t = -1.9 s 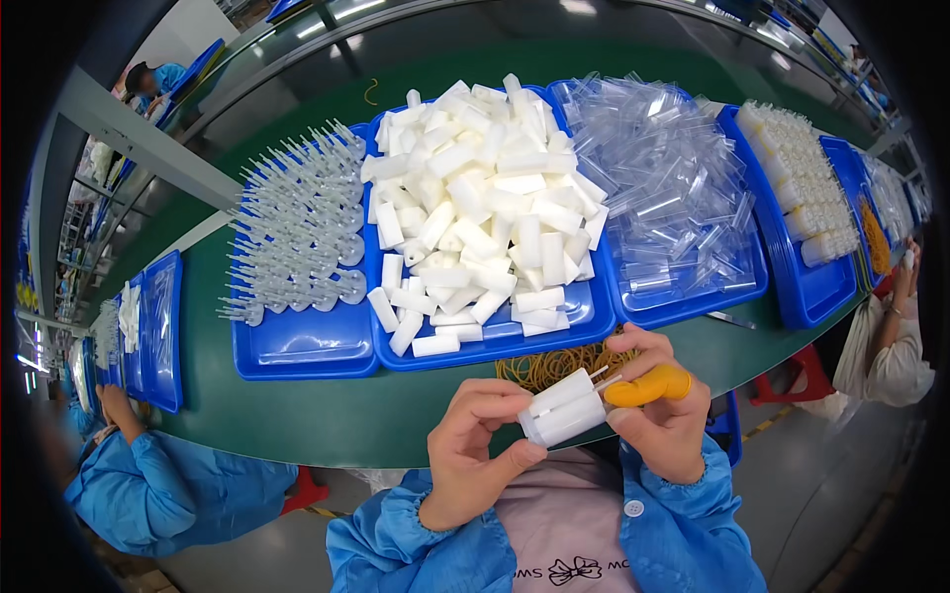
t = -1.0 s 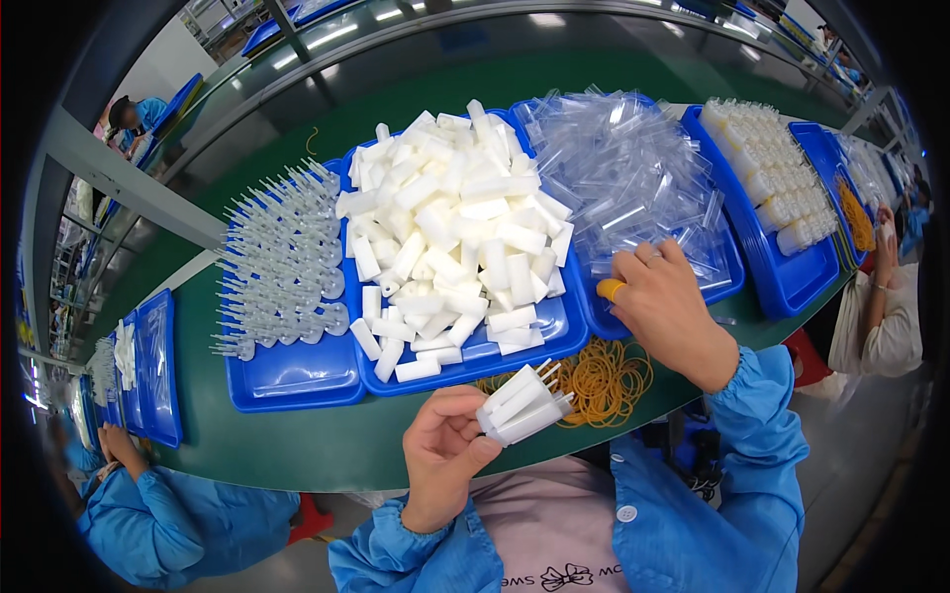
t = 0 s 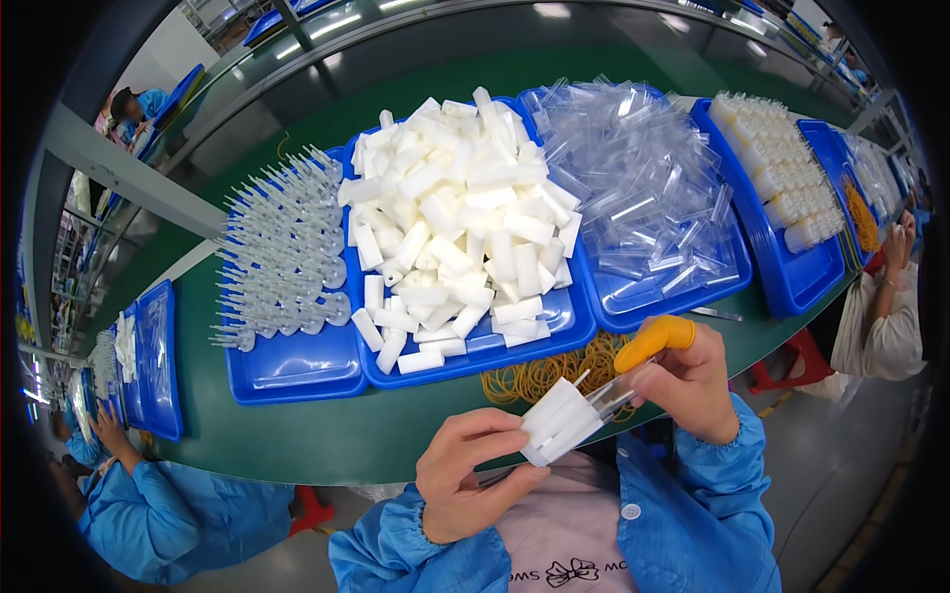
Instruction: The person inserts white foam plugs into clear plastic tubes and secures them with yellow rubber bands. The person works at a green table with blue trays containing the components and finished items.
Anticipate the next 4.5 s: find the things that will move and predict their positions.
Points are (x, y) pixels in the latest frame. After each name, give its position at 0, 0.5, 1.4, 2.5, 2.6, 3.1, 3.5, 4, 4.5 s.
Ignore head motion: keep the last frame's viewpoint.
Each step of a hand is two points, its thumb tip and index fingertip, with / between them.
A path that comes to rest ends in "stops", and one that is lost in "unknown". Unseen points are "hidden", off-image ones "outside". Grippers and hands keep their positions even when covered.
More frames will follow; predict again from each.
white foam wedge bundle on pronged holder: (561, 421) (569, 418) (563, 415) (546, 400) (547, 398) (564, 418) (562, 418) (568, 414) (571, 401)
clear plastic sleeve: hidden hidden hidden hidden (634, 292) (627, 382) (635, 380) (633, 375) (631, 383)
left hand: (545, 468)/(521, 436) (548, 464)/(565, 426) (544, 455)/(525, 404) (520, 440)/(506, 392) (522, 438)/(507, 390) (541, 464)/(519, 414) (542, 465)/(516, 416) (551, 458)/(526, 411) (546, 449)/(573, 405)
right hand: (628, 376)/(625, 361) (621, 387)/(616, 364) (600, 430)/(608, 402) (628, 296)/(628, 262) (642, 314)/(652, 268) (636, 404)/(644, 335) (651, 392)/(666, 317) (640, 395)/(650, 321) (642, 404)/(657, 341)

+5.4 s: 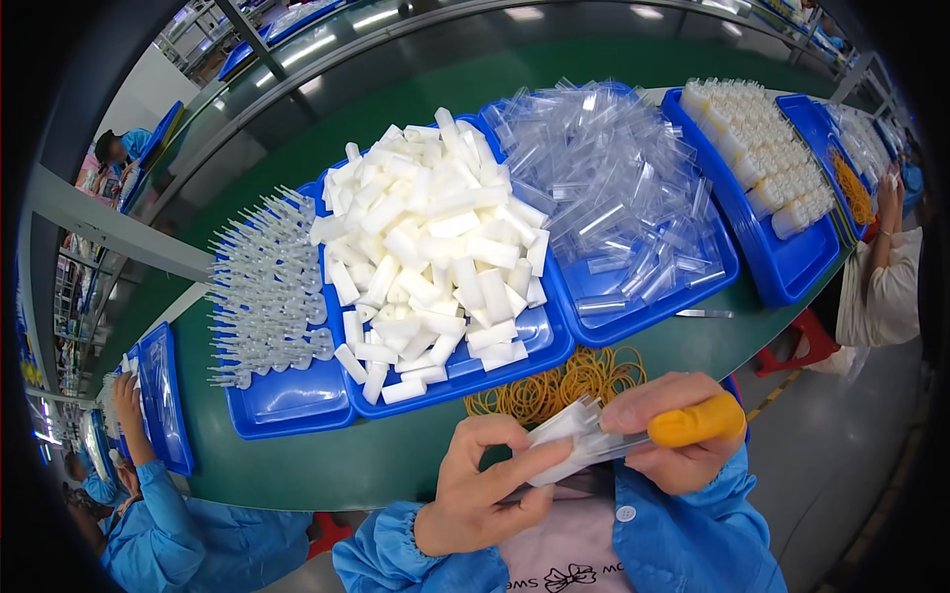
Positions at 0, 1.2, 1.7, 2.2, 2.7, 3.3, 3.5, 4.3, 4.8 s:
white foam wedge bundle on pronged holder: (566, 442) (578, 462) (580, 464) (554, 429) (535, 407) (554, 428) (556, 426) (517, 390) (536, 413)
clear plastic sleeve: (612, 443) (640, 494) (650, 501) (628, 424) (597, 401) (582, 429) hidden hidden hidden
left hand: (538, 485)/(564, 450) (562, 503)/(591, 492) (567, 512)/(590, 505) (537, 467)/(515, 429) (522, 449)/(502, 395) (533, 464)/(515, 409) (537, 467)/(512, 416) (493, 431)/(476, 382) (522, 458)/(491, 416)
right hand: (619, 461)/(639, 427) (656, 514)/(662, 496) (666, 528)/(681, 511) (665, 436)/(661, 403) (624, 401)/(627, 378) (596, 438)/(605, 409) (598, 430)/(605, 406) (599, 305)/(589, 280) (625, 363)/(612, 310)

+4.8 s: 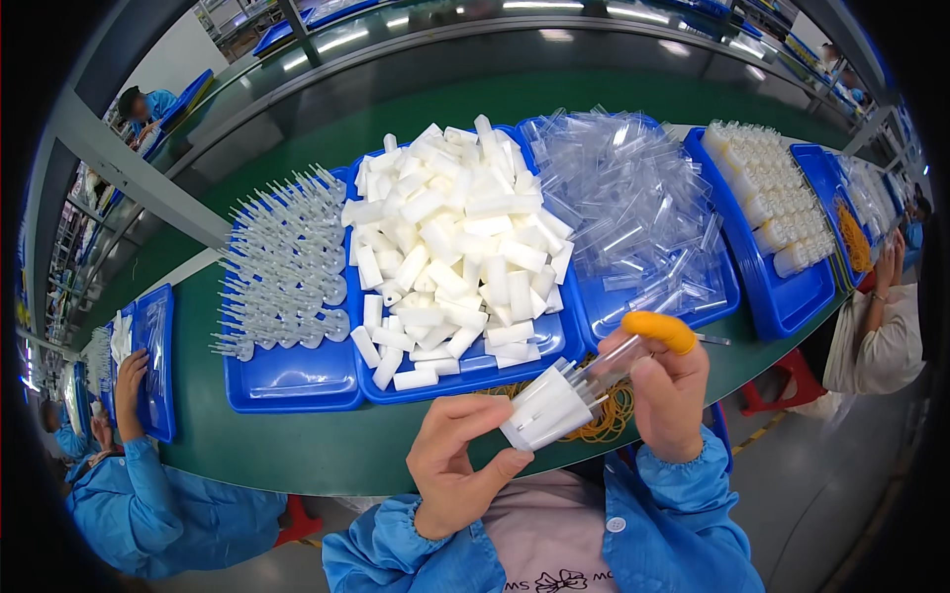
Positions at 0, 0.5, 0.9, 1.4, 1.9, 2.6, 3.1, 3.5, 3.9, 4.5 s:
white foam wedge bundle on pronged holder: (546, 409) (551, 408) (562, 411) (566, 418) (578, 457) (552, 439) (541, 438) (533, 446) (531, 447) (525, 404)
clear plastic sleeve: (613, 363) (617, 371) (610, 383) (617, 401) (606, 435) (580, 402) (555, 404) (554, 437) (554, 435) (564, 397)
left hand: (528, 453)/(504, 408) (532, 453)/(508, 411) (549, 459)/(549, 405) (548, 461)/(554, 412) (569, 484)/(589, 416) (567, 477)/(570, 391) (561, 467)/(564, 397) (567, 469)/(551, 395) (565, 472)/(542, 403) (510, 428)/(510, 401)
right hand: (635, 368)/(627, 317) (637, 375)/(636, 323) (636, 391)/(633, 337) (632, 411)/(623, 366) (631, 438)/(610, 405) (590, 493)/(606, 399) (568, 470)/(568, 368) (563, 449)/(556, 410) (554, 445)/(554, 410) (563, 397)/(583, 367)

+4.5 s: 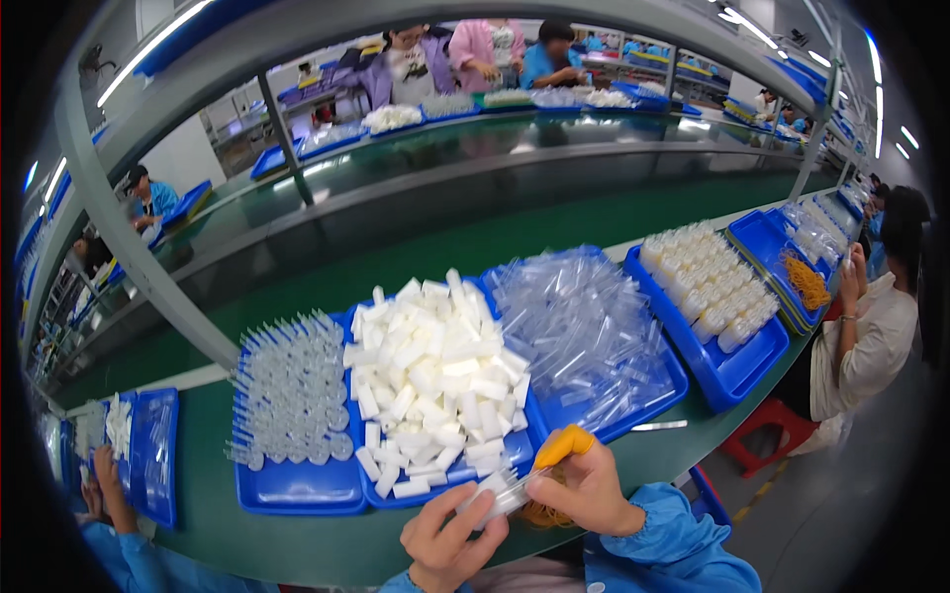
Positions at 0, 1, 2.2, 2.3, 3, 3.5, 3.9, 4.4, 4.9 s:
white foam wedge bundle on pronged holder: (499, 495) (485, 499) (499, 512) (499, 512) (517, 516) (510, 529) (471, 542) (373, 530) (384, 534)
clear plastic sleeve: (527, 486) (543, 483) (545, 503) (544, 505) (540, 499) hidden hidden hidden hidden
left hand: (490, 516)/(485, 492) (489, 520)/(475, 495) (514, 532)/(509, 518) (515, 531)/(508, 517) (519, 530)/(523, 473) (502, 536)/(533, 507) (457, 540)/(491, 520) (367, 518)/(379, 490) (394, 523)/(396, 498)
right hand: (526, 486)/(539, 464) (549, 478)/(568, 450) (544, 521)/(565, 480) (542, 524)/(563, 486) (549, 511)/(544, 467) (522, 560)/(499, 497) (512, 576)/(476, 518) (504, 504)/(492, 491) (511, 505)/(508, 496)

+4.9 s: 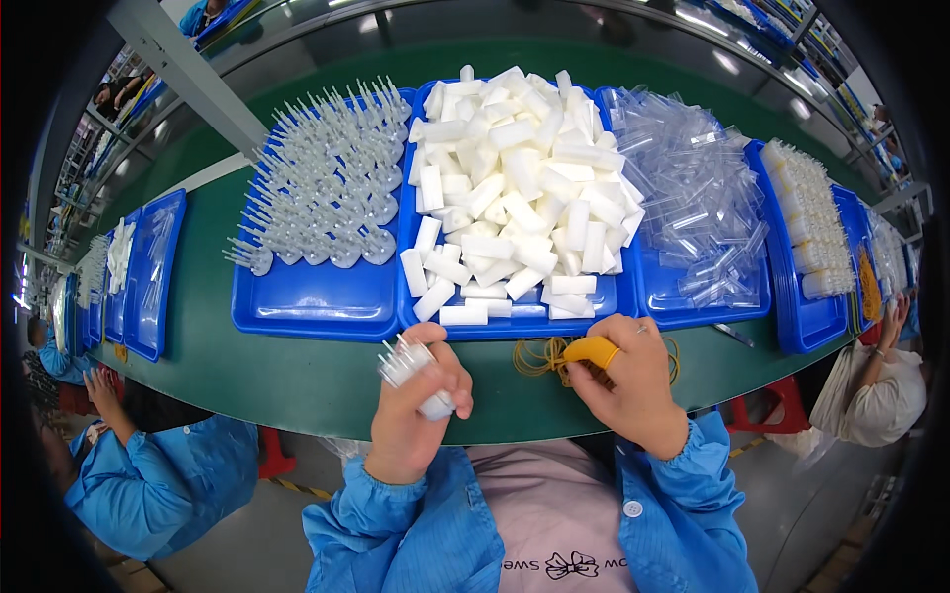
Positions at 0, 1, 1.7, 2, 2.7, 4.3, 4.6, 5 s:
white foam wedge bundle on pronged holder: (416, 380) (535, 398) (535, 382) (532, 374) (532, 386) (554, 400) (563, 397) (509, 391)
yellow rubber band: (564, 365) (570, 368) (570, 364) (569, 363) (589, 362) (589, 349) (584, 384) (577, 426)
left hand: (434, 366)/(441, 328) (549, 369)/(551, 340) (561, 370)/(546, 303) (562, 372)/(542, 295) (590, 414)/(565, 307) (581, 421)/(570, 316) (587, 428)/(593, 342) (546, 440)/(540, 387)
right hand: (578, 369)/(580, 356) (589, 375)/(594, 360) (585, 367)/(591, 352) (585, 369)/(586, 353) (623, 359)/(624, 353) (666, 319)/(648, 313) (570, 458)/(551, 446) (601, 453)/(605, 429)

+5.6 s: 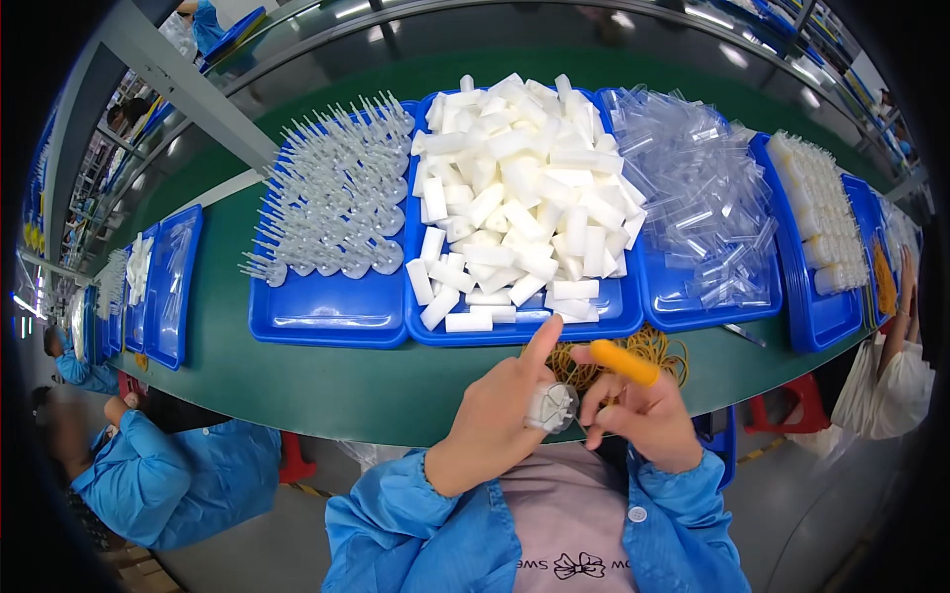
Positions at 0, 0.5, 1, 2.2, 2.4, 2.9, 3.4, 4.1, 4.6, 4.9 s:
white foam wedge bundle on pronged holder: (551, 406) (555, 399) (516, 386) (551, 402) (548, 400) (552, 415) (536, 411) (585, 431) (598, 433) (597, 427)
yellow rubber band: (574, 417) (539, 422) (524, 396) (537, 414) (536, 411) (542, 429) (539, 417) (586, 424) (599, 429) (593, 429)
metal tweezers: (745, 335) (745, 335) (718, 363) (651, 357) (642, 380) (660, 349) (689, 348) (757, 340) stops
left hand: (553, 414)/(555, 325) (583, 440)/(575, 338) (518, 397)/(536, 342) (578, 415)/(567, 358) (576, 412)/(566, 359) (579, 461)/(578, 384) (524, 416)/(562, 387) (567, 401)/(600, 398) (571, 403)/(610, 409) (582, 408)/(597, 391)
right hand: (596, 422)/(584, 350) (672, 393)/(684, 364) (733, 379)/(742, 367) (612, 378)/(599, 374) (613, 386)/(604, 377) (635, 368)/(616, 368) (635, 369)/(621, 352) (606, 475)/(632, 393) (596, 486)/(628, 391) (581, 470)/(613, 402)

